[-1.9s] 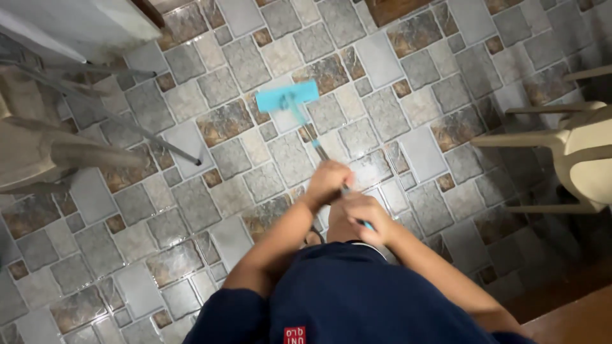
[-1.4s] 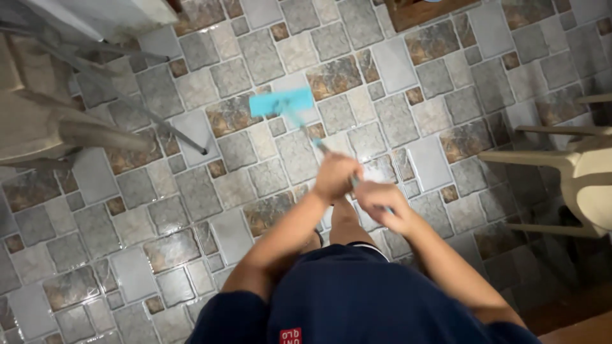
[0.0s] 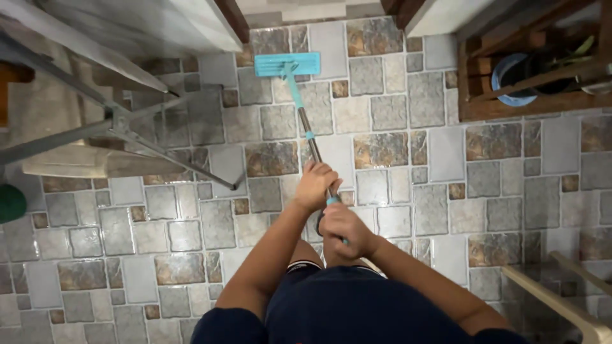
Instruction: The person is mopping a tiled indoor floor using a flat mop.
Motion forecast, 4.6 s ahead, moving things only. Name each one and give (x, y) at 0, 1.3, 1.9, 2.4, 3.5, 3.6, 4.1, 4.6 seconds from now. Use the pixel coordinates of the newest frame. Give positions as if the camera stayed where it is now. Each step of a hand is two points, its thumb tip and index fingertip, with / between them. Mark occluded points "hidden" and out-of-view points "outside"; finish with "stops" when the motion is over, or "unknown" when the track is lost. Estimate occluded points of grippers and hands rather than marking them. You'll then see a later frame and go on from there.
turquoise flat mop: (312, 141) (358, 104) (387, 125) (394, 152) (460, 247) (477, 271) (490, 231) (587, 199)
left hand: (340, 182)/(334, 182) (365, 148)/(359, 145) (386, 173)/(386, 168) (387, 197)/(386, 197) (444, 276)/(446, 274) (461, 301)/(464, 300) (433, 249)/(440, 249) (514, 214)/(523, 213)
right hand: (333, 241)/(329, 234) (342, 185)/(345, 184) (367, 203)/(368, 207) (363, 229)/(364, 232) (435, 317)/(434, 323) (453, 343)/outside (419, 274)/(422, 275) (530, 226)/(533, 230)

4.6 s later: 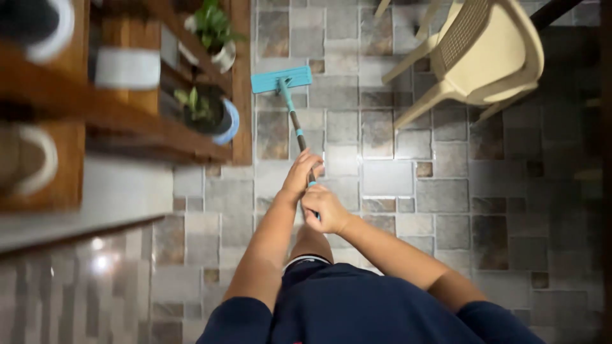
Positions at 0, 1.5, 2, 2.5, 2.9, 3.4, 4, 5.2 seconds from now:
turquoise flat mop: (299, 134) (411, 138) (422, 238) (465, 343) outside outside (463, 279) outside
cream plastic chair: (483, 62) (453, 122) (469, 225) outside outside stops
left hand: (321, 168)/(320, 161) (442, 160)/(431, 159) (432, 274)/(432, 268) outside outside outside (450, 310)/(450, 303) outside
right hand: (308, 215)/(312, 212) (505, 185)/(498, 185) (503, 334)/(495, 329) outside outside outside outside outside

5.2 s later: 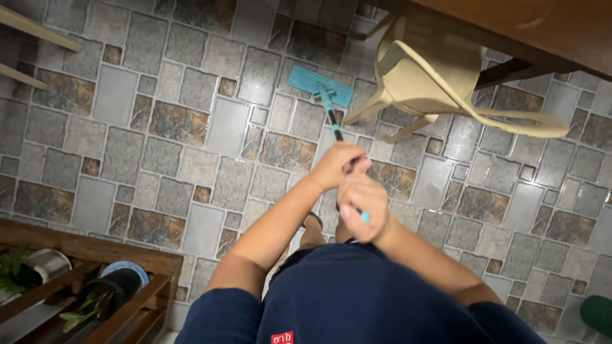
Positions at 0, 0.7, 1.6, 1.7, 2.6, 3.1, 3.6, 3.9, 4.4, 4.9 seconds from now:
turquoise flat mop: (337, 132) (347, 130) (342, 95) (336, 82) (251, 95) (146, 13) (171, 7) outside outside (158, 50)
left hand: (368, 165)/(357, 165) (379, 168)/(363, 168) (362, 138)/(359, 138) (356, 122)/(352, 122) (291, 116)/(288, 119) (196, 35)/(195, 39) (234, 35)/(229, 37) (191, 5)/(185, 8) (203, 25)/(196, 26) (231, 75)/(224, 75)
right hand: (344, 208)/(349, 210) (357, 211)/(362, 213) (367, 186)/(369, 182) (353, 170)/(356, 162) (322, 164)/(319, 155) (205, 60)/(204, 52) (233, 79)/(229, 71) (203, 51)/(196, 47) (199, 51)/(194, 42) (246, 90)/(240, 85)

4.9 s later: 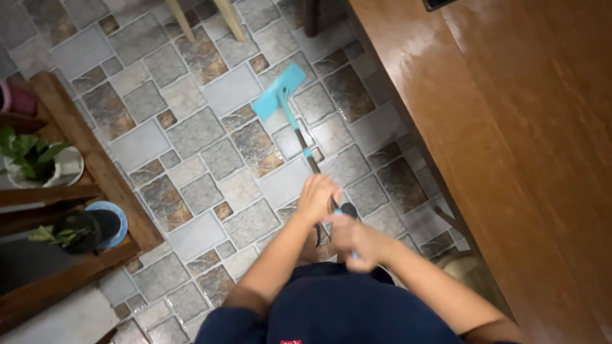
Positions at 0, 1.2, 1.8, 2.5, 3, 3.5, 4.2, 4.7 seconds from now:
turquoise flat mop: (308, 153) (248, 143) (152, 95) outside outside outside outside outside
cream plastic chair: (206, 14) (206, 14) (206, 14) (206, 14) outside outside (392, 40) (420, 28)
left hand: (337, 201)/(332, 195) (291, 159)/(288, 163) (190, 116)/(183, 118) outside outside outside outside outside
right hand: (346, 259)/(346, 252) (296, 216)/(301, 206) (159, 168)/(163, 158) outside outside outside outside outside

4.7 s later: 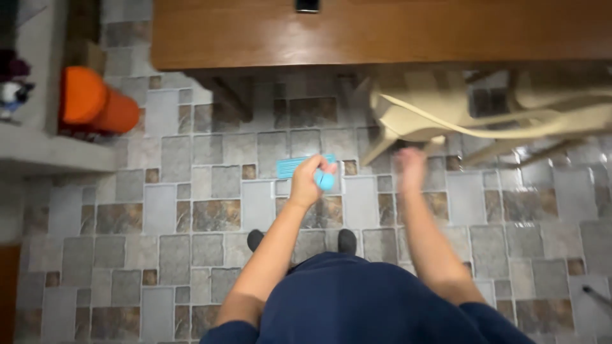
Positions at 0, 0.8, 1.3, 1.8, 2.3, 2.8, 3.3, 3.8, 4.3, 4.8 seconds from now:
turquoise flat mop: (314, 173) (176, 104) (161, 39) (156, 12) (149, 17) (155, 33) (169, 74) (112, 115) (35, 183) (119, 280)
brown wooden table: (382, 31) (382, 31) (382, 31) outside outside outside outside (196, 52) stops
left hand: (335, 167)/(324, 170) (114, 97)/(115, 94) (114, 9)/(130, 20) outside outside outside (162, 6)/(170, 17) (134, 139)/(143, 123) (77, 187)/(87, 180) (169, 249)/(178, 250)
right hand: (406, 152)/(402, 152) (161, 93)/(169, 94) (145, 26)/(158, 30) (149, 6)/(152, 11) (145, 11)/(150, 14) (154, 26)/(156, 30) (170, 64)/(170, 66) (108, 98)/(111, 110) outside outside

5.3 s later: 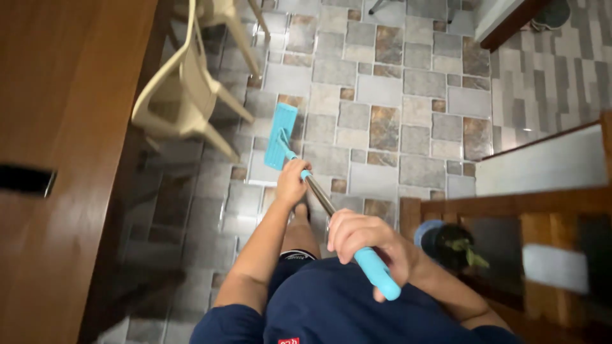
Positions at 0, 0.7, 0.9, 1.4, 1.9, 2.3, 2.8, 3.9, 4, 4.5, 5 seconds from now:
turquoise flat mop: (314, 186) outside outside (426, 309) (433, 4) outside outside outside outside outside outside
left hand: (308, 176)/(309, 168) outside/(420, 331) outside (413, 268)/(402, 255) (429, 30)/(420, 21) outside outside outside outside outside outside
right hand: (375, 300)/(348, 262) outside outside outside (486, 51)/(453, 62) outside outside outside outside outside outside

